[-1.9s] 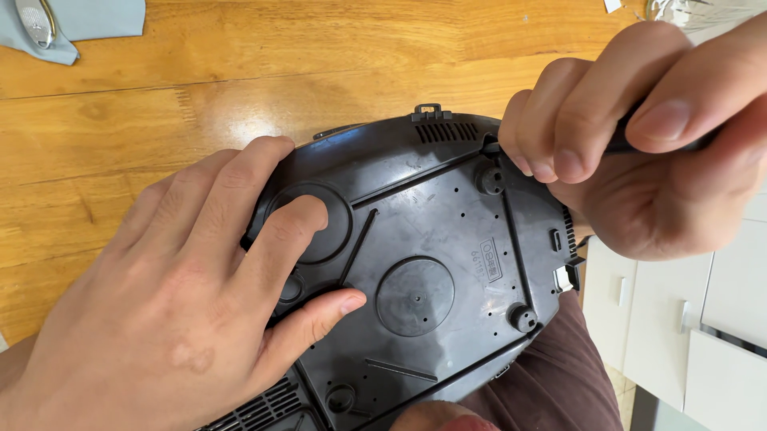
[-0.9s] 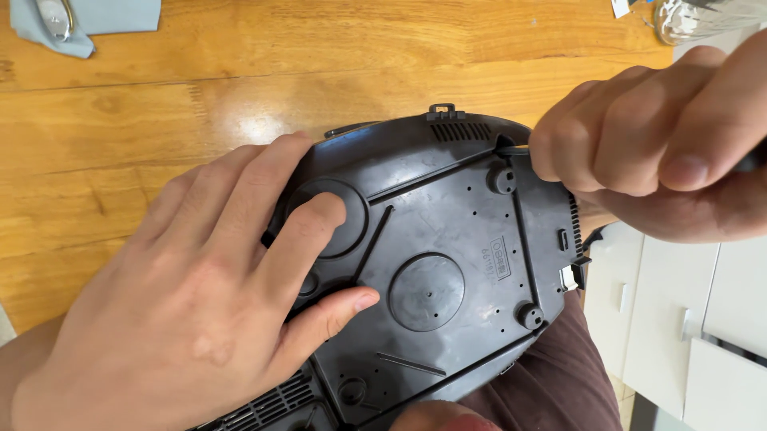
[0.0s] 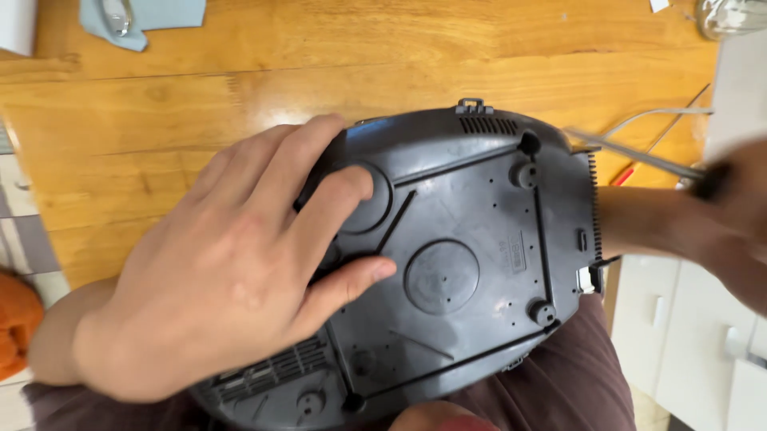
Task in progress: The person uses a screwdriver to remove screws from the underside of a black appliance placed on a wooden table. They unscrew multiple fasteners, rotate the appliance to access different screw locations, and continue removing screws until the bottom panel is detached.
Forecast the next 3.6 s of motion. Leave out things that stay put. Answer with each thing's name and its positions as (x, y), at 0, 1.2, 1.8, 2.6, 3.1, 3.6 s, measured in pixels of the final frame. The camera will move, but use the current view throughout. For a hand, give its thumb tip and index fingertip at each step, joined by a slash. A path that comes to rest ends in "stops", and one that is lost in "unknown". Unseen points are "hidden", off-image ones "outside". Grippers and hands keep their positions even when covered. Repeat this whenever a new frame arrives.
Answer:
black appliance with vented base: (419, 273) (472, 268) (450, 382) stops
black screwdriver handle: (717, 182) (576, 296) outside (673, 389) (523, 364) (547, 365)
metal screwdriver shaft: (635, 154) (618, 257) (473, 333) (485, 405) outside outside
left hand: (391, 266)/(347, 193) (472, 261)/(409, 201) outside (311, 250)/(303, 199) outside outside
right hand: (738, 228)/(744, 215) (600, 284)/(563, 269) outside outside/(685, 400) (536, 403)/(536, 341) (573, 409)/(547, 348)

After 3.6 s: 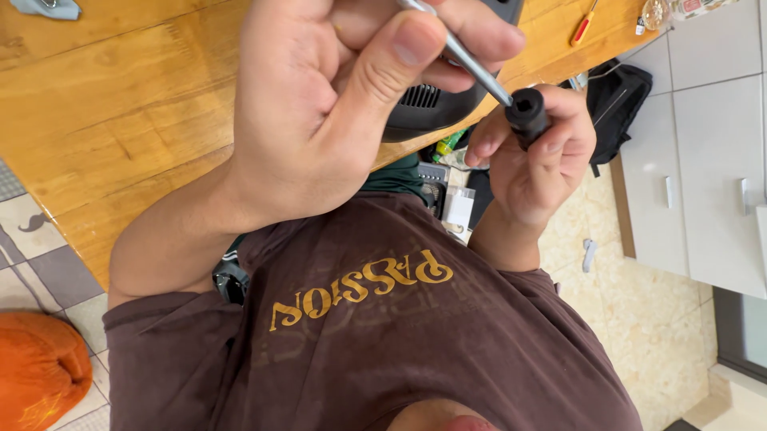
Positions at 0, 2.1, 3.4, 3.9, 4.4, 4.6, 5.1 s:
black appliance with vented base: (425, 105) hidden hidden hidden (442, 74) (452, 73) (454, 60)
black screwdriver handle: (529, 116) (490, 263) (443, 246) (405, 250) (388, 236) (386, 232) (387, 223)
metal screwdriver shaft: (467, 60) (455, 168) (443, 146) (433, 143) (430, 140) stops
right hand: (562, 135)/(526, 107) (472, 299)/(494, 283) (417, 269)/(423, 279) (381, 257)/(384, 268) (347, 217)/(388, 212) (366, 195)/(392, 201) (373, 187)/(396, 186)

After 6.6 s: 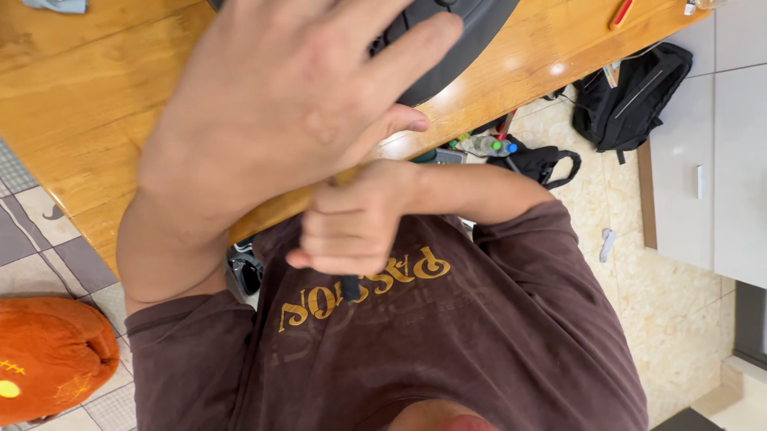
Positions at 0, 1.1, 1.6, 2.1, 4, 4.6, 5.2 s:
black appliance with vented base: (461, 42) (468, 18) (477, 17) (486, 16) (501, 10) (503, 0) outside
black screwdriver handle: (349, 278) (563, 199) (500, 211) (431, 229) (434, 220) (447, 218) (457, 213)
metal screwdriver shaft: hidden (507, 92) (452, 76) (432, 77) (459, 56) (449, 50) (454, 44)
left hand: (413, 135)/(416, 39) (381, 49)/(317, 2) unknown
right hand: (284, 258)/(332, 244) (575, 153)/(567, 148) (490, 180)/(455, 148) (408, 166)/(415, 158) (422, 163)/(429, 154) (412, 169)/(433, 165) (427, 162)/(440, 159)

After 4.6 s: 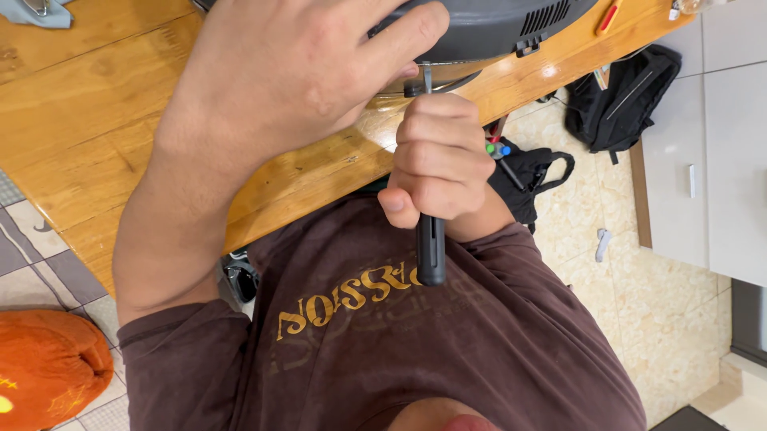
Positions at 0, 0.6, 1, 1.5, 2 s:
black appliance with vented base: (479, 29) (481, 16) (481, 14) (401, 1) outside
black screwdriver handle: (431, 239) (441, 235) (449, 237) (468, 237) (453, 181)
metal screwdriver shaft: (428, 79) (433, 72) (431, 80) (443, 119) (443, 118)
left hand: (397, 28)/(388, 37) (397, 10)/(382, 39) (412, 19)/(403, 50) (450, 45)/(416, 78) (443, 32)/(419, 75)
right hand: (395, 195)/(419, 186) (409, 187)/(425, 180) (420, 187)/(431, 175) (465, 218)/(433, 188) (467, 323)/(443, 259)

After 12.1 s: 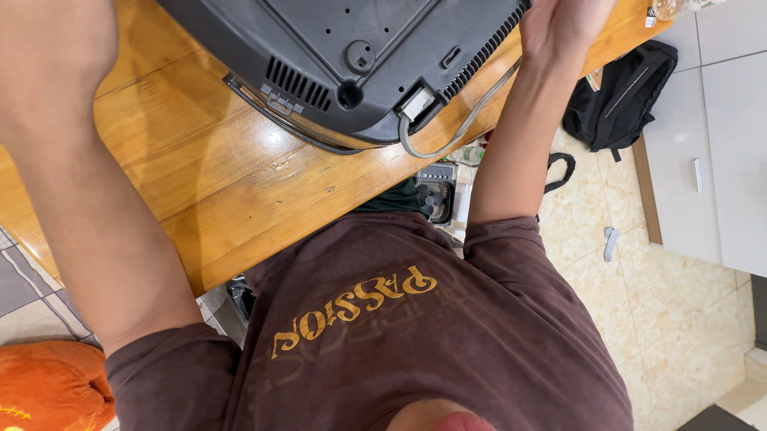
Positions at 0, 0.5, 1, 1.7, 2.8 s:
black appliance with vented base: hidden hidden (395, 92) (396, 22) (297, 97)
black screwdriver handle: hidden hidden (642, 77) (645, 24) outside

